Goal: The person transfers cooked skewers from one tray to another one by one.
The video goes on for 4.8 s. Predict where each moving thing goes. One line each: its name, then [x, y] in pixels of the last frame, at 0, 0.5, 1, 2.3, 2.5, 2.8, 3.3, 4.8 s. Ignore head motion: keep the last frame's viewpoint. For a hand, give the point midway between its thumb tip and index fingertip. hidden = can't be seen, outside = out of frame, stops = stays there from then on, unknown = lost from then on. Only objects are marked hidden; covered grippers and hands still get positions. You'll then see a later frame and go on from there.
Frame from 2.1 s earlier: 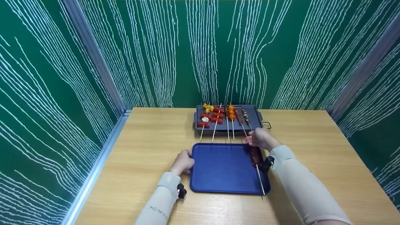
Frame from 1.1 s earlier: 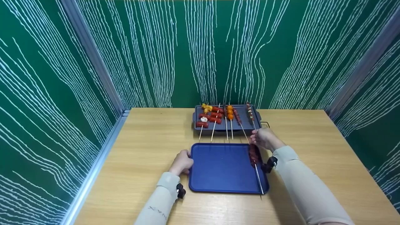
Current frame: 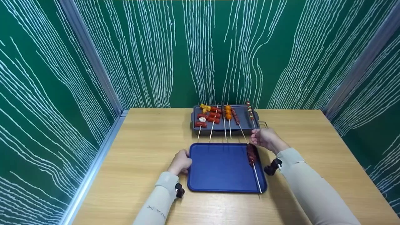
meat and vegetable skewer: [251, 116] [252, 115] [253, 115] [254, 119] [254, 121] [253, 123] [248, 125] [252, 145]
right hand: [261, 133] [261, 133] [261, 134] [262, 140] [262, 142] [262, 144] [260, 148] [264, 167]

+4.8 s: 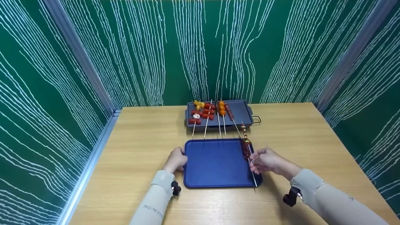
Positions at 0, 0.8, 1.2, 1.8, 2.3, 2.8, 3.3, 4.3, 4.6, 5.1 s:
meat and vegetable skewer: [246, 139] [242, 150] [241, 153] stops
right hand: [258, 160] [253, 170] [253, 172] [253, 172] [252, 172] [254, 172] [256, 171] [255, 172] [255, 171] [255, 158]

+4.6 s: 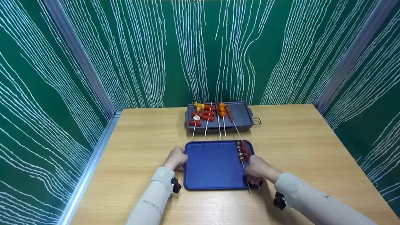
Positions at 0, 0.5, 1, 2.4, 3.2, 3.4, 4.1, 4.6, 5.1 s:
right hand: [255, 173] [255, 160] [253, 145] [249, 127] [247, 127] [245, 129] [243, 130] stops

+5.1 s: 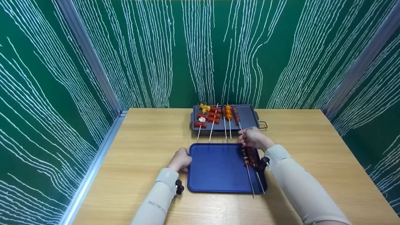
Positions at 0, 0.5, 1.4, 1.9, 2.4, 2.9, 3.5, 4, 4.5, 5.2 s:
thin red meat skewer: [238, 119] [239, 118] [242, 119] [243, 121] [243, 122] [244, 125] [242, 128] [244, 133] [243, 138] [243, 148]
right hand: [248, 135] [249, 134] [252, 136] [252, 138] [252, 139] [254, 143] [254, 149] [254, 155] [254, 160] [254, 170]

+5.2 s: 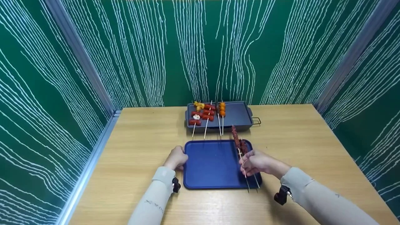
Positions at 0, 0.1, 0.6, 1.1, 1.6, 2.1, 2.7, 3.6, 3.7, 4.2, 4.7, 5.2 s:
thin red meat skewer: [238, 144] [237, 145] [236, 152] [235, 155] stops
right hand: [249, 165] [249, 167] [248, 172] [247, 174] [247, 175] [248, 175] [248, 175] [246, 166] [245, 163] [243, 154] [240, 144] [240, 135]

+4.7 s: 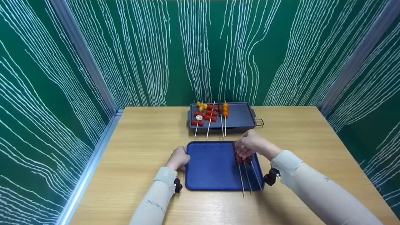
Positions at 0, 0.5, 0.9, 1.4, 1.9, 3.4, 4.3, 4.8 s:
right hand: [243, 146] [243, 136] [241, 132] [239, 128] [237, 128] [231, 129] [235, 128] [236, 130]

